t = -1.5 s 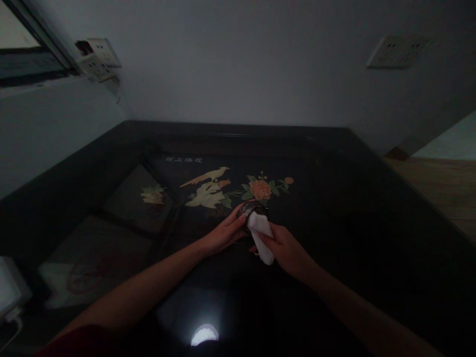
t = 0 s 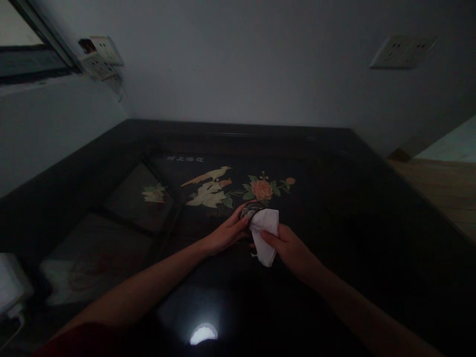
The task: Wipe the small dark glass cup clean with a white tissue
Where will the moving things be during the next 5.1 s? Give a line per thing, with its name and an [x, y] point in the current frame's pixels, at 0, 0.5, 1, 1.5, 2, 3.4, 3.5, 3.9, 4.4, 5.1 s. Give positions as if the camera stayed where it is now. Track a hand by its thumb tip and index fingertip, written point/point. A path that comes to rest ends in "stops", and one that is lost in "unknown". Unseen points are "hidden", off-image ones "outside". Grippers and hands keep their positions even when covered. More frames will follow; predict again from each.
right hand: [258, 230]/[251, 229] [268, 236]/[253, 228] [265, 242]/[246, 235] [260, 239]/[250, 244] [270, 235]/[253, 227] [270, 238]/[251, 232] [269, 241]/[248, 233] [258, 233]/[252, 237] [270, 235]/[253, 228] [259, 235]/[248, 237]

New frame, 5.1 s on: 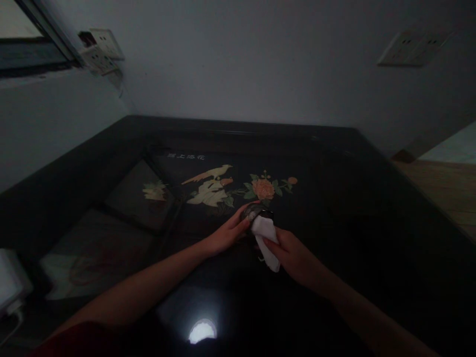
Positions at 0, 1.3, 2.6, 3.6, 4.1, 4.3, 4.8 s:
right hand: [261, 237]/[250, 238] [261, 235]/[248, 235] [263, 241]/[243, 228] [262, 239]/[247, 237] [269, 240]/[248, 236] [269, 236]/[254, 234] [260, 243]/[244, 237]

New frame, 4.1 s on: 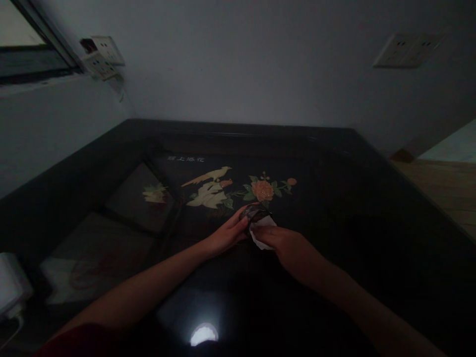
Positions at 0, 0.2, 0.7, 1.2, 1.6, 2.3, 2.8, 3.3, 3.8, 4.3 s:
left hand: [249, 220]/[258, 205] [248, 219]/[257, 205] [247, 219]/[257, 205] [248, 218]/[258, 205] [247, 217]/[256, 205] [248, 220]/[257, 205] [248, 219]/[257, 205] [247, 219]/[256, 204] [248, 220]/[258, 208] [258, 252]/[261, 220]
right hand: [268, 241]/[247, 237] [269, 237]/[253, 235] [259, 243]/[244, 238] [268, 241]/[245, 236] [271, 240]/[252, 234] [265, 244]/[245, 241] [268, 241]/[249, 235] [257, 239]/[248, 241] [272, 241]/[251, 238] [274, 240]/[250, 235]

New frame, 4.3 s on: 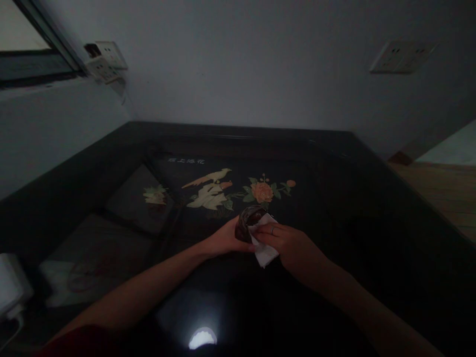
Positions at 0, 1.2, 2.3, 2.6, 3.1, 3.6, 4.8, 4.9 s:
white tissue: [264, 242] [265, 241] [255, 238] [258, 237] [260, 234] [258, 232] [261, 240] [259, 232]
left hand: [257, 253]/[260, 221] [257, 249]/[260, 223] [244, 218]/[257, 213] [243, 213]/[255, 210] [249, 222]/[256, 212] stops
right hand: [272, 241]/[250, 236] [272, 246]/[248, 239] [264, 246]/[240, 235] [263, 239]/[252, 231] [260, 241]/[248, 235] [265, 240]/[245, 231] [260, 241]/[247, 241] [264, 241]/[245, 235]

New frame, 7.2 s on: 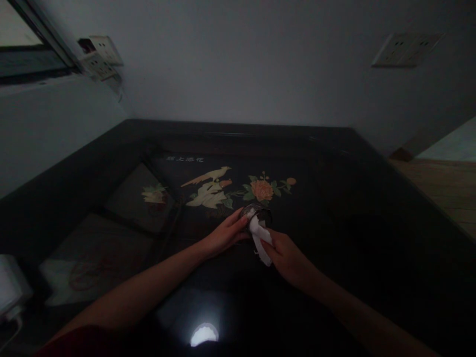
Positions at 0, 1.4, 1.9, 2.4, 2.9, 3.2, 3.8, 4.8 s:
right hand: [260, 240]/[247, 240] [269, 244]/[245, 231] [268, 238]/[250, 231] [258, 240]/[244, 230] [270, 235]/[252, 227] [271, 236]/[253, 227] [259, 241]/[245, 237] [259, 237]/[246, 235]

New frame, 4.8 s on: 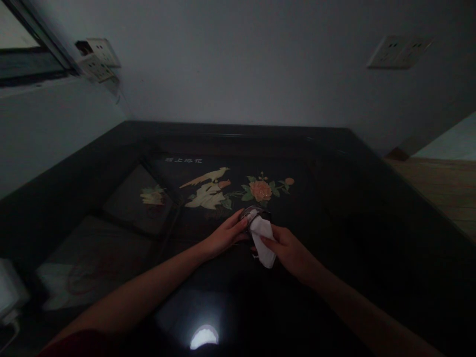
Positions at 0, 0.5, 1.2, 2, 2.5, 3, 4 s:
white tissue: [263, 239] [261, 236] [261, 239] [262, 238] [260, 241] [259, 233] [258, 227]
right hand: [258, 237]/[245, 236] [267, 237]/[249, 232] [257, 238]/[244, 230] [266, 234]/[253, 229] [256, 240]/[245, 238] [263, 239]/[252, 224] [261, 236]/[246, 227]

